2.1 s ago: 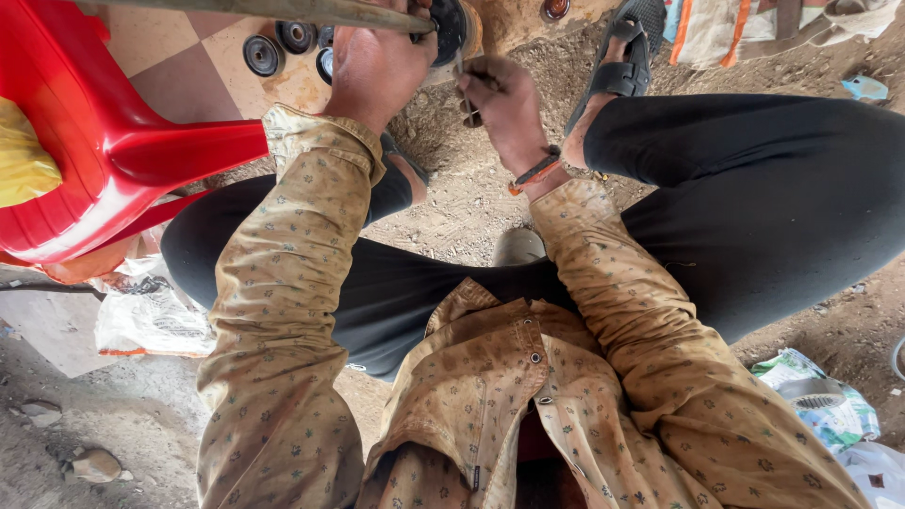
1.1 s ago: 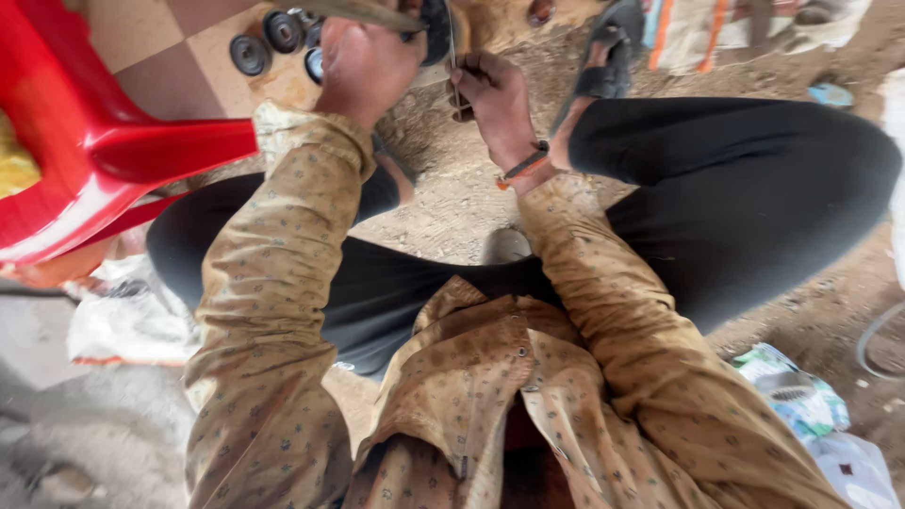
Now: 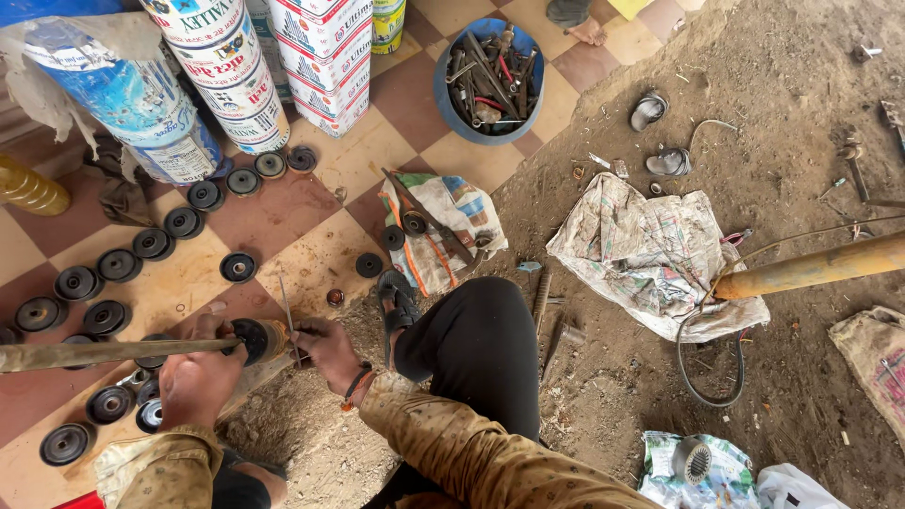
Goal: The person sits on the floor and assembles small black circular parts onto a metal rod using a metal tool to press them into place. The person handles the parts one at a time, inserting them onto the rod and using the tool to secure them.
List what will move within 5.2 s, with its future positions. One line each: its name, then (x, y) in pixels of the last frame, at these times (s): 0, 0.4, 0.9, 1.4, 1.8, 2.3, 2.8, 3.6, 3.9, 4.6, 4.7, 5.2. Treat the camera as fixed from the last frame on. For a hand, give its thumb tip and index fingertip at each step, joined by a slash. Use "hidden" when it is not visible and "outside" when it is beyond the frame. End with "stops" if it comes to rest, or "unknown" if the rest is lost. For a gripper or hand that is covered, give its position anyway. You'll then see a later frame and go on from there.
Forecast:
long metal rod with cylindrical base: (134, 349) (138, 349) (129, 353) (113, 362) (131, 335) (161, 344) (155, 346) (146, 349) (75, 377) (142, 358) (136, 358) (127, 353)
thin metal tool: (288, 318) (287, 326) (284, 329) (282, 331) (283, 330) (266, 346) (261, 346) (280, 366) (275, 359) (264, 341) (262, 354) (266, 361)
left hand: (243, 348)/(222, 324) (242, 348)/(219, 323) (242, 349)/(222, 330) (241, 345)/(217, 326) (236, 352)/(199, 325) (228, 350)/(206, 335) (229, 351)/(207, 334) (230, 352)/(208, 331) (232, 364)/(214, 340) (236, 345)/(216, 330) (236, 346)/(215, 329) (235, 348)/(218, 316)
right hand: (287, 329)/(283, 333) (285, 334)/(281, 337) (285, 340)/(281, 342) (285, 340)/(281, 340) (289, 347)/(285, 346) (274, 360)/(270, 361) (268, 364)/(265, 366) (269, 375)/(265, 377) (267, 371)/(265, 368) (260, 365)/(257, 368) stops

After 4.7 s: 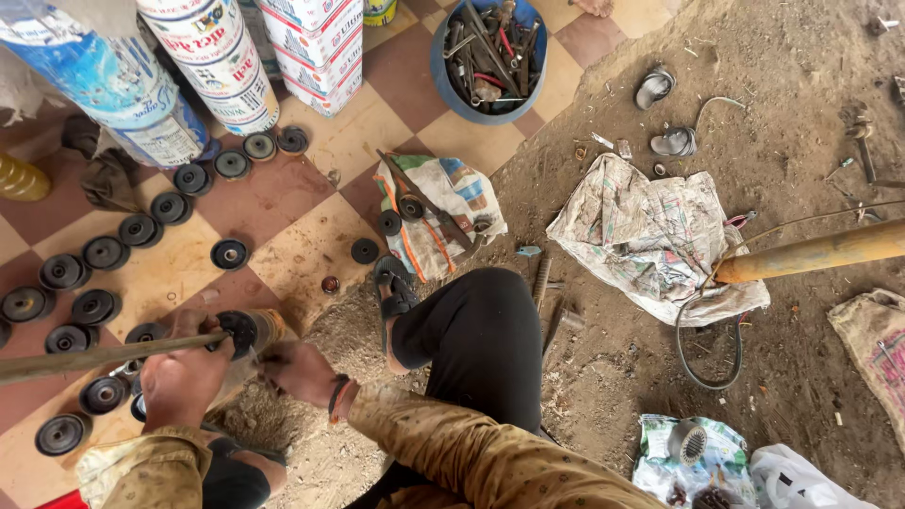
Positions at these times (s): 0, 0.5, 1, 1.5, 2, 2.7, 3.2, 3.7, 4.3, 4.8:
long metal rod with cylindrical base: (124, 352) (114, 348) (110, 344) (88, 342) (73, 344) (93, 331) (119, 318) (121, 314) (136, 316) (122, 314)
thin metal tool: (257, 346) (261, 353) (259, 357) (284, 308) (341, 256) (250, 320) (254, 319) (256, 316) (250, 324) (241, 322)
right hand: (254, 360)/(253, 364) (252, 362)/(251, 362) (252, 365)/(251, 367) (282, 318)/(277, 317) (336, 297)/(326, 289) (261, 349)/(256, 343) (264, 341)/(257, 337) (265, 339)/(258, 336) (259, 346)/(254, 343) (252, 343)/(245, 342)

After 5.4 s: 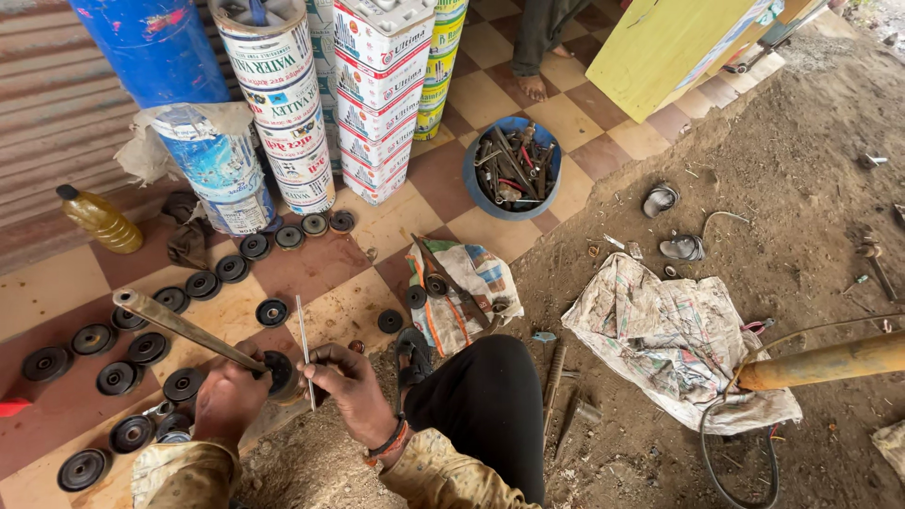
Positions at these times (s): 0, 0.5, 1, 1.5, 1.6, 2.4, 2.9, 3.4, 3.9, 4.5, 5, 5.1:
long metal rod with cylindrical base: (198, 335) (199, 341) (181, 339) (177, 333) (177, 336) (171, 346) (144, 333) (193, 334) (146, 351) (108, 365) stops
thin metal tool: (305, 352) (306, 350) (322, 335) (315, 338) (313, 338) (324, 340) (311, 347) (289, 362) (288, 352) (288, 352) (286, 365) (287, 367)
left hand: (269, 373)/(257, 355) (271, 372)/(261, 358) (269, 369)/(259, 353) (268, 368)/(256, 350) (267, 369)/(255, 349) (271, 370)/(259, 350) (270, 375)/(245, 375) (259, 366)/(248, 344) stops
right hand: (311, 368)/(303, 369) (312, 368)/(305, 371) (320, 360)/(313, 364) (317, 361)/(309, 365) (315, 362)/(308, 366) (317, 365)/(311, 368) (317, 374)/(314, 377) (295, 392)/(291, 393) (292, 389)/(289, 392) (291, 390)/(288, 393) (287, 397)/(287, 399) (285, 399)/(286, 401)

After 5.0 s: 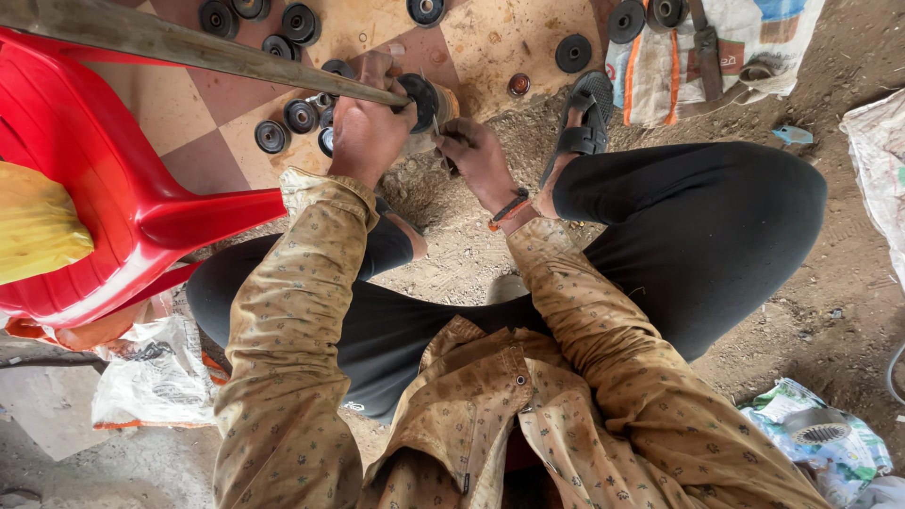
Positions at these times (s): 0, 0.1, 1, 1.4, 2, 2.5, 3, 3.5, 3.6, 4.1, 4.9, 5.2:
long metal rod with cylindrical base: (240, 59) (242, 59) (249, 55) (259, 168) (359, 65) (349, 97) (244, 115) (286, 104) (300, 98) (297, 78) (362, 15) (398, 10)
thin metal tool: (434, 124) (436, 127) (524, 119) (567, 49) outside outside hidden hidden hidden hidden hidden hidden
black circular part with metal bush: (426, 7) (426, 7) (426, 7) (426, 7) outside outside outside (745, 169) (848, 191) (762, 232) (667, 62) (624, 35)
left hand: (413, 105)/(396, 71) (412, 105)/(395, 70) (411, 102)/(396, 66) (405, 97)/(396, 63) (393, 42)/(383, 15) (401, 61)/(390, 33) (400, 83)/(396, 67) (408, 106)/(398, 88) (407, 100)/(394, 81) (403, 98)/(378, 84) (414, 91)/(390, 73) (425, 90)/(382, 73)
right hand: (437, 139)/(437, 140) (435, 141)/(436, 143) (523, 105)/(521, 103) (571, 77)/(574, 78) (423, 1)/outside outside outside (705, 193)/(808, 124) (742, 223)/(875, 172) (693, 226)/(830, 182) (641, 84)/(733, 74) (755, 63)/outside

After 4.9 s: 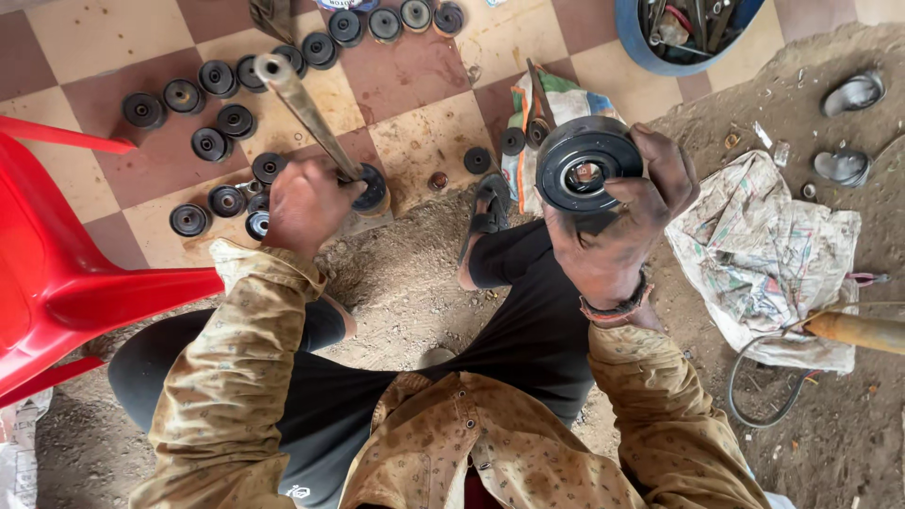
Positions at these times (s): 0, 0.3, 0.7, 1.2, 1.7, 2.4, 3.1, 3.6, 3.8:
long metal rod with cylindrical base: (318, 127) (346, 126) (356, 129) (350, 122) (357, 116) (371, 127) (332, 94) stops
black circular part with metal bush: (588, 173) (574, 159) (605, 156) (604, 156) (589, 186) (136, 131) hidden hidden hidden
left hand: (361, 188)/(337, 173) (367, 188)/(327, 173) (368, 188)/(329, 172) (368, 187)/(334, 175) (369, 185)/(334, 171) (363, 172)/(333, 155) (357, 122)/(333, 74) (362, 123)/(348, 94) (364, 123)/(349, 92)
right hand: (554, 187)/(612, 182) (625, 177)/(572, 135) (697, 172)/(575, 139) (680, 190)/(578, 129) (653, 228)/(559, 113) (336, 161)/outside (368, 207)/(363, 169) (363, 205)/(361, 171) (358, 209)/(360, 168)

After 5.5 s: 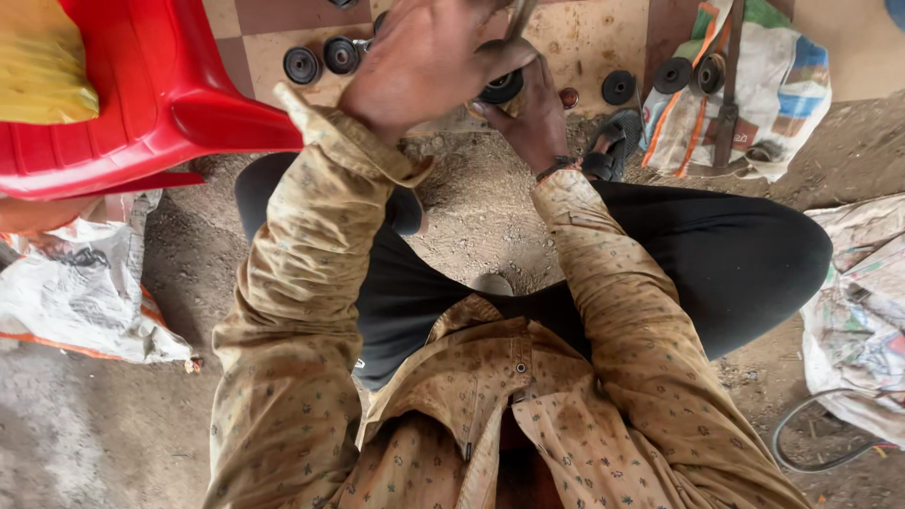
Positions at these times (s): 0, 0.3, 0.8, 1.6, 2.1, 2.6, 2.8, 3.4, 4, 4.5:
long metal rod with cylindrical base: (519, 21) (493, 36) (467, 30) (466, 23) (463, 21) (452, 18) (456, 23) outside (539, 49) (585, 31)
black circular part with metal bush: (499, 85) (497, 78) (502, 79) (506, 76) (511, 74) (508, 74) (502, 75) (485, 66) (483, 44) (497, 44)
left hand: (517, 47)/(512, 0) (490, 86)/(472, 56) (494, 81)/(488, 62) (498, 84)/(493, 63) (502, 81)/(497, 60) (499, 82)/(495, 64) (498, 74)/(494, 54) outside outside outside
right hand: (478, 108)/(512, 54) (480, 115)/(516, 42) (484, 120)/(519, 42) (485, 117)/(524, 39) (486, 113)/(528, 37) (486, 115)/(528, 39) (480, 113)/(521, 38) (465, 100)/(499, 24) (461, 74)/(496, 5) (475, 73)/(510, 2)

